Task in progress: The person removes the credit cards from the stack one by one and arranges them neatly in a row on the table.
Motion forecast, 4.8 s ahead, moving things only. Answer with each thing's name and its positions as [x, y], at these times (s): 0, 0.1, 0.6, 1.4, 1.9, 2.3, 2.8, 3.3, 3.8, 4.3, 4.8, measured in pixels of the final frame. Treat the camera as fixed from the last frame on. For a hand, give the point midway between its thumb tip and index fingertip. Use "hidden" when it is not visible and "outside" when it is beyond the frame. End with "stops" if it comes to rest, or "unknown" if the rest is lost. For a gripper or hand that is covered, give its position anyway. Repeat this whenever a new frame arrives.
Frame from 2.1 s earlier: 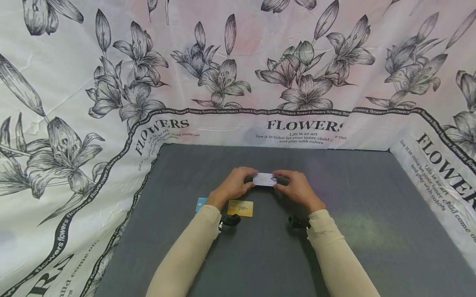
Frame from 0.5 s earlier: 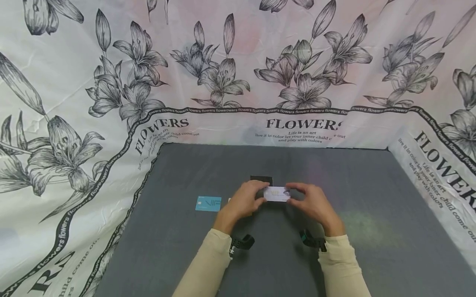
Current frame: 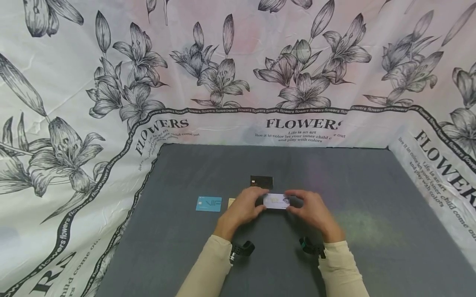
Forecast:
white patterned card: [276, 201] [276, 202] [272, 205] [269, 208] stops
left hand: [271, 198] [270, 198] [268, 202] [265, 205] [264, 206] [264, 206] [262, 200] [257, 182] [256, 174] [257, 176] [258, 179]
right hand: [289, 199] [288, 201] [286, 203] [282, 207] [281, 208] [281, 208] [282, 205] [282, 186] [277, 176] [275, 179] [274, 181]

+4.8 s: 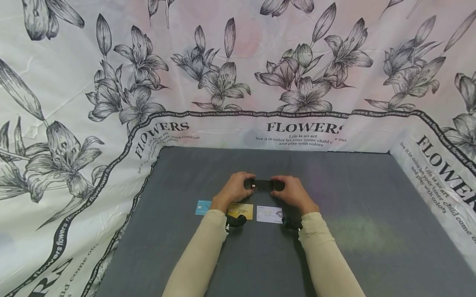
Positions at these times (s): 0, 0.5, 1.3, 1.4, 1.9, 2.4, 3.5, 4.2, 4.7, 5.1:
black card: [262, 186] [262, 186] [262, 185] [262, 185] [263, 184] [264, 182] [286, 193] [300, 205] [301, 214] [299, 216]
left hand: [258, 183] [258, 183] [258, 183] [259, 182] [259, 181] [261, 180] [283, 190] [296, 203] [297, 210] [296, 212]
right hand: [274, 185] [274, 185] [274, 184] [274, 185] [275, 182] [277, 181] [299, 191] [313, 203] [313, 212] [312, 214]

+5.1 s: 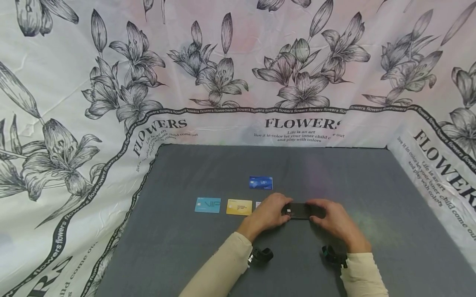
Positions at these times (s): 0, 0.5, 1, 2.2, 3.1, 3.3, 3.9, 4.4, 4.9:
left hand: [294, 207] [293, 208] [292, 208] [262, 174] [256, 177] stops
right hand: [310, 210] [310, 210] [309, 207] [286, 180] [273, 180] stops

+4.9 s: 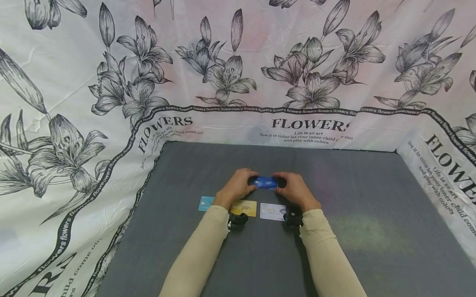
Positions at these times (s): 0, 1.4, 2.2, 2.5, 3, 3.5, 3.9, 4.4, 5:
dark blue VIP card: [266, 182] [265, 182] [267, 182] [269, 182] [272, 181] [278, 181] [283, 182] [291, 184] [302, 188]
left hand: [262, 180] [262, 179] [263, 179] [264, 179] [268, 178] [273, 178] [278, 179] [286, 181] [296, 185]
right hand: [277, 182] [277, 182] [279, 181] [280, 181] [285, 180] [291, 181] [296, 181] [304, 183] [314, 187]

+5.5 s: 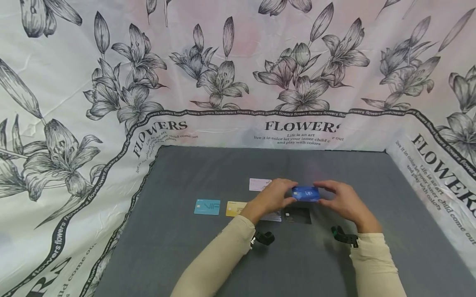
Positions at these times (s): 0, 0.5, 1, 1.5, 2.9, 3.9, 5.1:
dark blue VIP card: [306, 194] [313, 201] [322, 208] [328, 212] [327, 217] stops
left hand: [300, 191] [307, 198] [316, 204] [321, 208] [319, 214] [320, 212] [294, 178]
right hand: [318, 192] [325, 199] [333, 207] [337, 211] [336, 215] [336, 213] [309, 182]

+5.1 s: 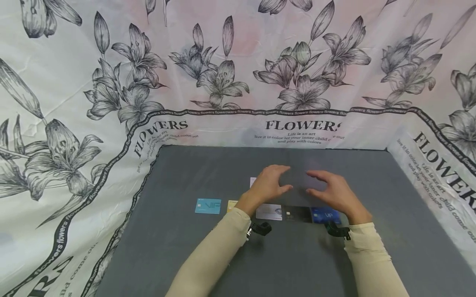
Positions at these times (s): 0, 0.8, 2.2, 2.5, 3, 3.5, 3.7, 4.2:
pink card: [256, 182] [256, 182] [261, 183] [261, 184] [261, 184] [262, 184] [266, 184] [282, 182]
left hand: [294, 177] [268, 172] [257, 181] [257, 181] [257, 182] [259, 182] [262, 181] [277, 179]
right hand: [310, 181] [286, 175] [273, 182] [273, 183] [273, 183] [274, 182] [278, 181] [296, 180]

